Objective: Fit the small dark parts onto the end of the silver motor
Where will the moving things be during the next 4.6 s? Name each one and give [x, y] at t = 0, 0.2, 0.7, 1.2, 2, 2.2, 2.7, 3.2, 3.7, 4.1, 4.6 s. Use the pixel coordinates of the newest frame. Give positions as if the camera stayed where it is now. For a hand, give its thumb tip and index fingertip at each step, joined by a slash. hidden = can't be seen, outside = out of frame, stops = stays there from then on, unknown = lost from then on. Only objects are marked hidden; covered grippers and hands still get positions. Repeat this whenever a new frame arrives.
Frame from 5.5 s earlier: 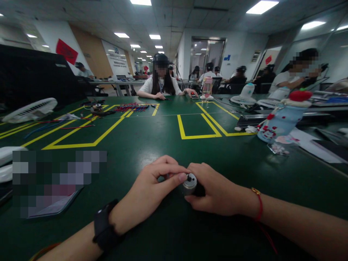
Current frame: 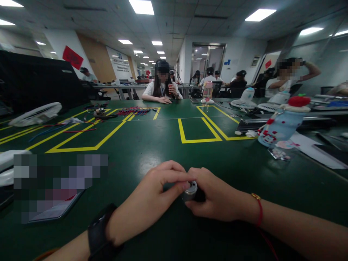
small dark metal ring: [191, 183] [189, 184] [190, 184] [192, 184] [192, 183] [192, 183] [192, 183] [192, 183] [178, 190] [179, 197] [177, 196]
left hand: [188, 184]/[200, 186] [186, 185]/[201, 179] [177, 176]/[186, 172] [168, 168]/[174, 166] [171, 171]/[177, 170] [173, 172]/[178, 171] [179, 174]/[185, 173] [193, 184]/[196, 182] [176, 190]/[183, 191] [180, 199]/[185, 197] [173, 174]/[176, 175]

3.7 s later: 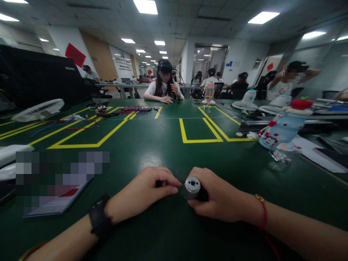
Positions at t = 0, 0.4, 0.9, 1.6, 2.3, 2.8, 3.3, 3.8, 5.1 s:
small dark metal ring: [180, 188] [181, 196] [179, 195] [179, 195] [179, 195] [179, 196] [183, 177] [191, 182] [193, 183]
left hand: [178, 189]/[185, 191] [182, 198]/[187, 196] [175, 173]/[178, 174] [168, 162]/[170, 162] [170, 178]/[177, 179] [179, 199]/[182, 193] [181, 179]/[184, 178] [188, 182]/[198, 178] [171, 165]/[172, 161]

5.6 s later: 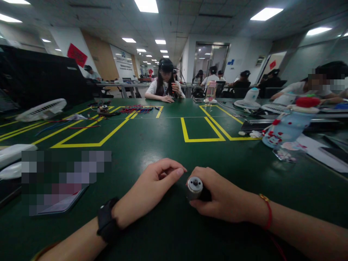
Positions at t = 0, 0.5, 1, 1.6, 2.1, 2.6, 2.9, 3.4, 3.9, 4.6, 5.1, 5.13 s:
small dark metal ring: [195, 183] [195, 181] [190, 172] [181, 194] [180, 195] [180, 195] [181, 195] [179, 170] [194, 179] [194, 181] hidden hidden
left hand: [184, 170]/[186, 173] [192, 181]/[198, 181] [188, 171]/[190, 173] [182, 196]/[183, 195] [178, 199]/[179, 192] [179, 199]/[179, 188] [181, 198]/[181, 194] [177, 171]/[180, 169] [188, 180]/[198, 177] [184, 185]/[198, 176] [181, 192]/[197, 178] [181, 192]/[197, 179]

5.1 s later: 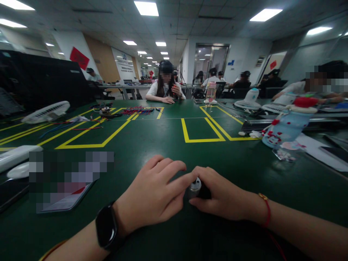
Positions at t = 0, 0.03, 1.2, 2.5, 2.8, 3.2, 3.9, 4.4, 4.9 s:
small dark metal ring: hidden hidden [197, 181] [184, 177] [182, 191] [181, 194] stops
left hand: [181, 190]/[197, 177] [182, 190]/[197, 178] [183, 174]/[190, 172] [183, 177]/[186, 177] [181, 193]/[185, 192] [181, 196]/[184, 195] [179, 196]/[182, 196] [176, 197]/[181, 194] [177, 199]/[180, 195]
right hand: [194, 201]/[192, 188] [194, 201]/[192, 188] [200, 201]/[192, 189] stops

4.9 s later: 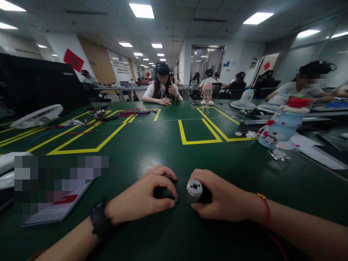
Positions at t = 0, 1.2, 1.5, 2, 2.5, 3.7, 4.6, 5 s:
small dark metal ring: [176, 199] [176, 199] [176, 201] [179, 189] [194, 181] [193, 186] stops
left hand: [174, 204]/[177, 200] [175, 209]/[177, 199] [177, 206]/[177, 201] [179, 190]/[181, 190] [188, 182]/[201, 179] [171, 168]/[175, 168] [166, 162]/[170, 162] [165, 161]/[169, 162]

